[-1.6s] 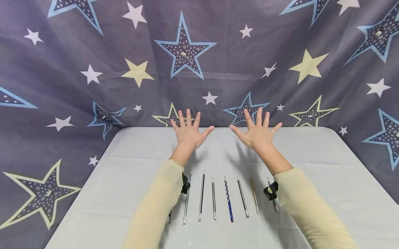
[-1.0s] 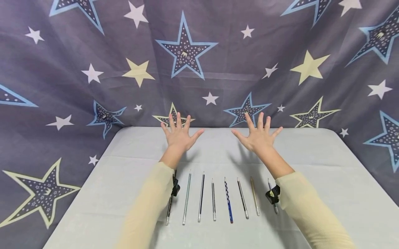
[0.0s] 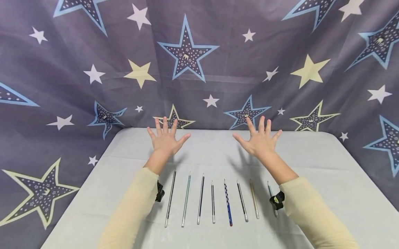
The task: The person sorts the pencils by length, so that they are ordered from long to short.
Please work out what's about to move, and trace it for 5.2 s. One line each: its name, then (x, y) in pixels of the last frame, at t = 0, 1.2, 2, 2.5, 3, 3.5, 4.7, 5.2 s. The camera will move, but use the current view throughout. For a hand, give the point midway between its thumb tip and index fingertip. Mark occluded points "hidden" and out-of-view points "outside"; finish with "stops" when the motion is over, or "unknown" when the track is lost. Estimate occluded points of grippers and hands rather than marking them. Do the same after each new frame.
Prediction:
long black striped pencil: (171, 199) (171, 199) (171, 199) (171, 199) (171, 199) (166, 199) (166, 195) (176, 191)
left hand: (179, 126) (169, 149) (170, 171) (171, 175) (171, 177) (172, 177) (170, 175) (175, 170)
right hand: (237, 125) (213, 151) (187, 178) (183, 183) (182, 185) (181, 185) (185, 186) (186, 181)

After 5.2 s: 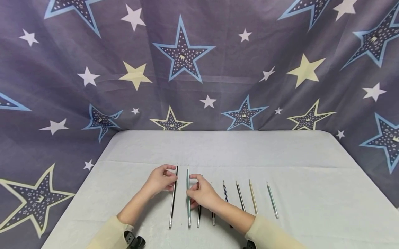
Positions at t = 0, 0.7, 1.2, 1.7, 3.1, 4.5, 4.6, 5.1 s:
long black striped pencil: (174, 196) (181, 191) (189, 188) (196, 186) (193, 160) (178, 165) stops
long teal pencil: (188, 196) (198, 188) (205, 186) (212, 186) (216, 184) (218, 183) (218, 183) (216, 178)
left hand: (173, 172) (180, 166) (188, 164) (193, 162) (191, 140) (177, 149) stops
right hand: (184, 183) (193, 175) (200, 172) (207, 172) (211, 171) (213, 171) (213, 170) (211, 166)

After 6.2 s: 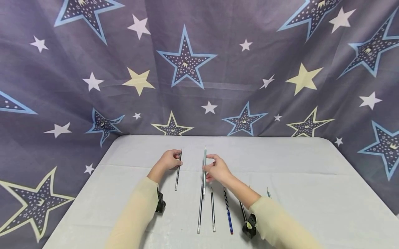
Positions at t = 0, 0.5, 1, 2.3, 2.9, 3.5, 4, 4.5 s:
long teal pencil: (204, 172) (200, 170) (197, 170) (185, 171) stops
right hand: (200, 161) (195, 159) (192, 158) (184, 159) (182, 160) stops

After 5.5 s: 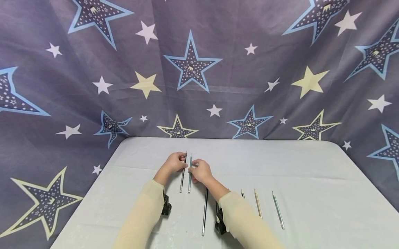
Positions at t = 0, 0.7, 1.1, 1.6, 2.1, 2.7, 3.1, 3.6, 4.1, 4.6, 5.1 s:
long teal pencil: (190, 174) (198, 171) stops
left hand: (183, 159) (183, 159) (187, 158) (195, 165) (202, 176) (205, 188) stops
right hand: (187, 165) (192, 162) (196, 164) (205, 170) (214, 178) (222, 188) (224, 192) (224, 193) (223, 197) (224, 198) (227, 197)

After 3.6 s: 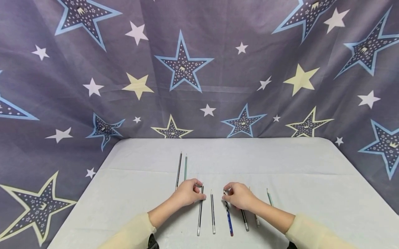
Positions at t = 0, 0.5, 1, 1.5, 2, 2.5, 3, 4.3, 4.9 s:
dark navy striped pencil: (201, 210) (200, 209) (197, 209) (196, 208) (196, 206) (197, 203) (203, 200) (204, 195) (202, 190)
blue patterned pencil: (228, 213) (232, 212) (231, 211) (233, 209) (234, 204) (230, 201) (227, 197) (227, 194) (227, 194)
left hand: (200, 190) (200, 191) (199, 190) (198, 190) (198, 189) (198, 185) (202, 180) (202, 175) (199, 171)
right hand: (218, 193) (218, 196) (219, 197) (221, 197) (222, 194) (219, 190) (217, 186) (219, 181) (220, 181)

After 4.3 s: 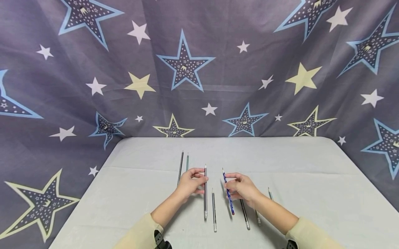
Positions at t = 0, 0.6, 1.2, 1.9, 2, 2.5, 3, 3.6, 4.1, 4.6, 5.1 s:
dark navy striped pencil: (205, 194) (203, 188) (199, 179) (197, 171) (196, 171) (195, 171) (196, 171) stops
left hand: (203, 174) (200, 170) (197, 162) (194, 156) (194, 156) (193, 157) (193, 158) (194, 161) stops

